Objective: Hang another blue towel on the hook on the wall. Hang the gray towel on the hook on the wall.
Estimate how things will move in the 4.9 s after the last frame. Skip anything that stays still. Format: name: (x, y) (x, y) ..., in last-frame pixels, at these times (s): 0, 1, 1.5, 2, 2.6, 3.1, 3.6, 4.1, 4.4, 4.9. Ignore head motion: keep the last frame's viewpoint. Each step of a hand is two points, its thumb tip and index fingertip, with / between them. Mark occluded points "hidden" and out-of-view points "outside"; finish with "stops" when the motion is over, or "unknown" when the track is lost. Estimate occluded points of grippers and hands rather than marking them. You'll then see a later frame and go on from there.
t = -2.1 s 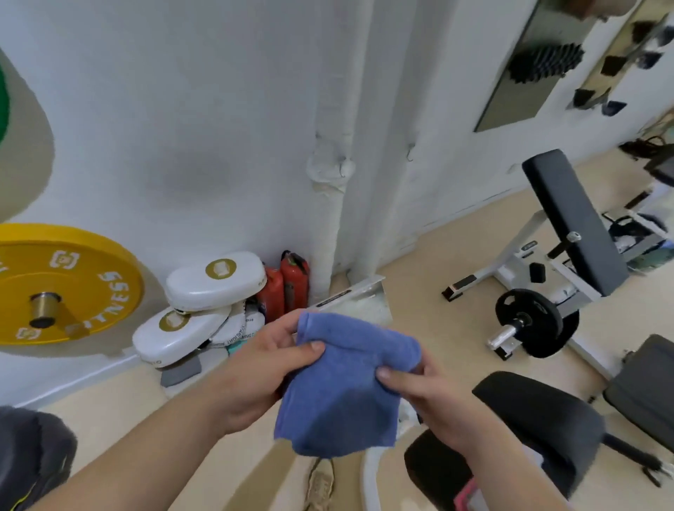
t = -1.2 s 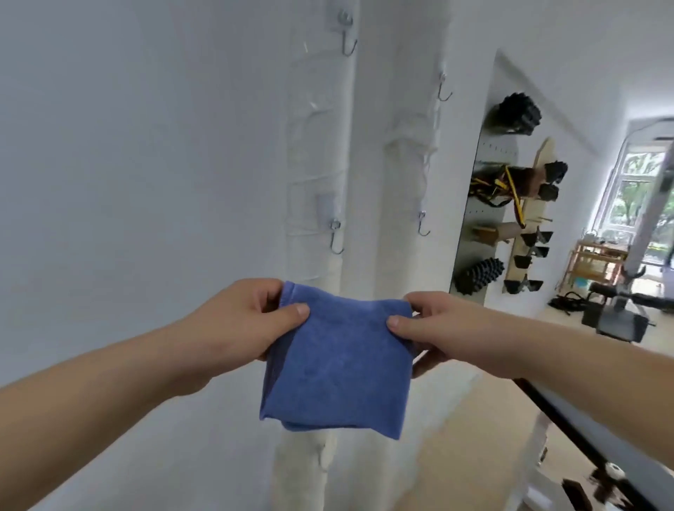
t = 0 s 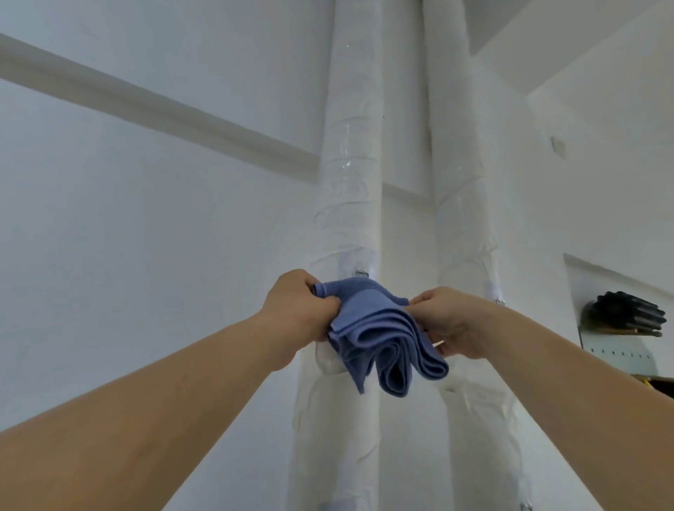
blue towel: (379, 332) (378, 344) (375, 345) (377, 343) (376, 342) (363, 353) stops
left hand: (327, 303)/(322, 307) (369, 322)/(359, 302) (352, 323)/(363, 297) (353, 323)/(361, 298) (328, 300)/(342, 302) outside unknown
right hand: (388, 317)/(399, 324) (381, 324)/(371, 308) (370, 316)/(366, 292) (369, 318)/(361, 297) (383, 293)/(369, 277) outside unknown

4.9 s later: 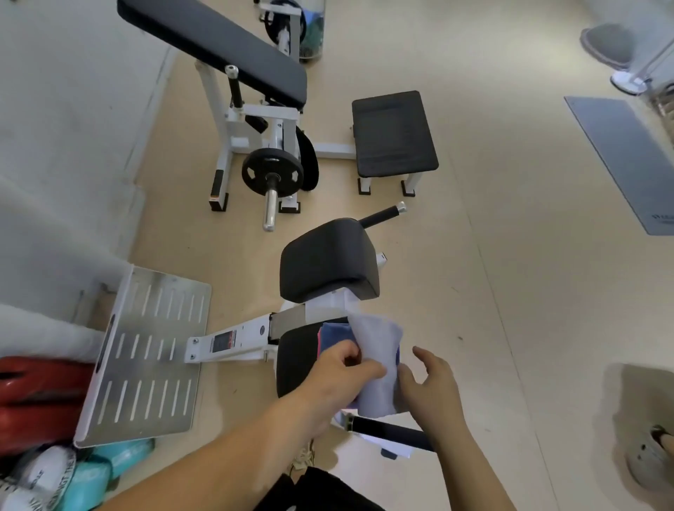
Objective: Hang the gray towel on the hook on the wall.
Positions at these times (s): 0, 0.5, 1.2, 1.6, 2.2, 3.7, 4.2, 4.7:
gray towel: (377, 363) (297, 340) outside hidden hidden hidden hidden hidden
left hand: (385, 368)/(376, 364) (299, 322)/(303, 305) outside unknown
right hand: (402, 364)/(413, 347) (313, 299)/(324, 246) outside unknown

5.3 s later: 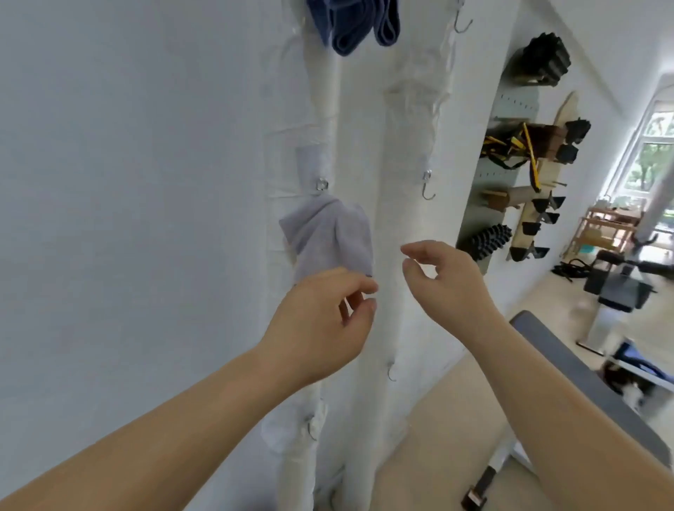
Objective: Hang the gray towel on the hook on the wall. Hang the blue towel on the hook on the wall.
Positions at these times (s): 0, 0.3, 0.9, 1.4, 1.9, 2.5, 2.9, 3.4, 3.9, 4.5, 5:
left hand: (369, 300)/(376, 292) outside outside unknown
right hand: (407, 261)/(399, 246) outside/(509, 500) unknown

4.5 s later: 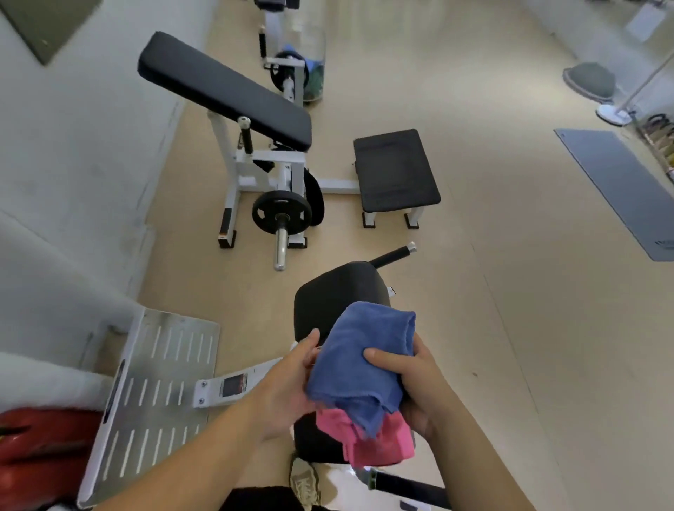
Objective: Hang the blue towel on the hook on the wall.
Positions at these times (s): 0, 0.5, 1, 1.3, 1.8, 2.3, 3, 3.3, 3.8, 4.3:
blue towel: (361, 360) (42, 326) outside outside hidden hidden hidden hidden hidden hidden
left hand: (326, 337)/(346, 356) outside/(27, 293) outside outside unknown
right hand: (362, 355)/(371, 326) (90, 300)/(55, 236) outside outside unknown

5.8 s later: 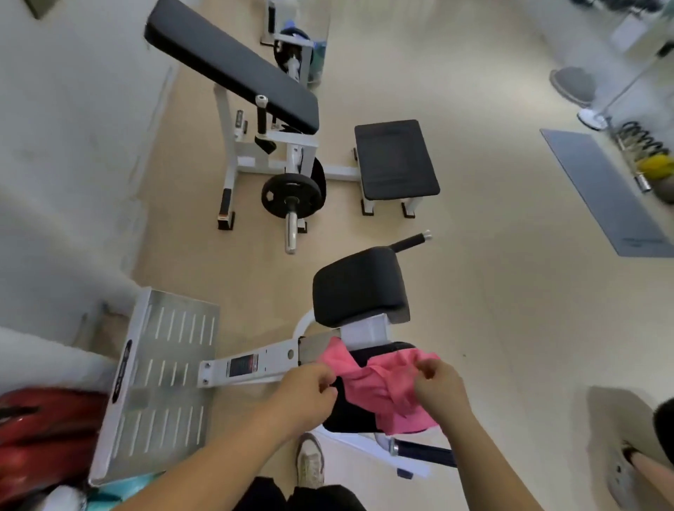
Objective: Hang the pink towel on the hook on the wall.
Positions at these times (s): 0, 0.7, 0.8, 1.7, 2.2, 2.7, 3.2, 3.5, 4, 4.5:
pink towel: (381, 384) (399, 381) (400, 378) (240, 374) (13, 429) outside outside outside outside outside
left hand: (333, 388)/(336, 393) (380, 390)/(385, 383) (384, 379)/(381, 384) (169, 353)/(184, 354) outside outside outside outside outside outside
right hand: (422, 383)/(406, 372) (429, 384)/(433, 350) (426, 375)/(430, 344) (268, 317)/(271, 323) (137, 305)/(129, 299) outside outside outside outside outside

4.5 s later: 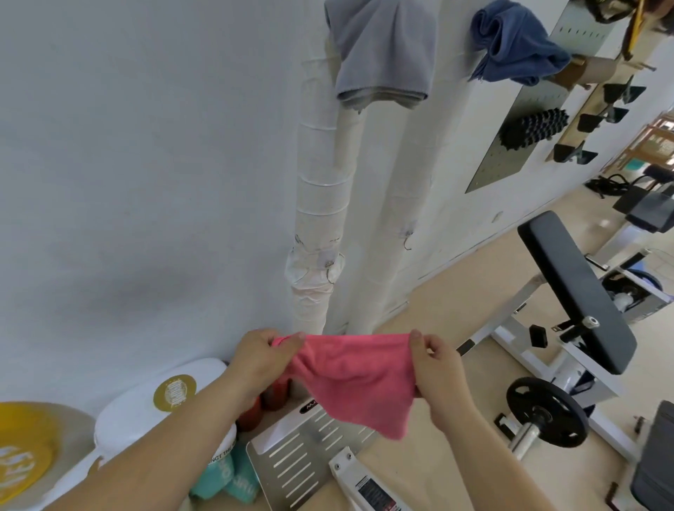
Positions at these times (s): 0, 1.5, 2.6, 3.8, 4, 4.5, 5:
pink towel: (356, 377) (396, 405) (352, 352) (341, 278) (334, 290) (339, 292) (343, 297)
left hand: (307, 334)/(281, 356) (346, 377)/(343, 287) (345, 320)/(336, 327) (317, 271)/(321, 272) (310, 284)/(314, 288) (329, 289)/(328, 282) (328, 289)/(330, 278)
right hand: (413, 331)/(403, 348) (380, 370)/(389, 364) (365, 341)/(357, 343) (353, 259)/(354, 265) (342, 271)/(351, 276) (340, 278)/(331, 273) (342, 292)/(334, 287)

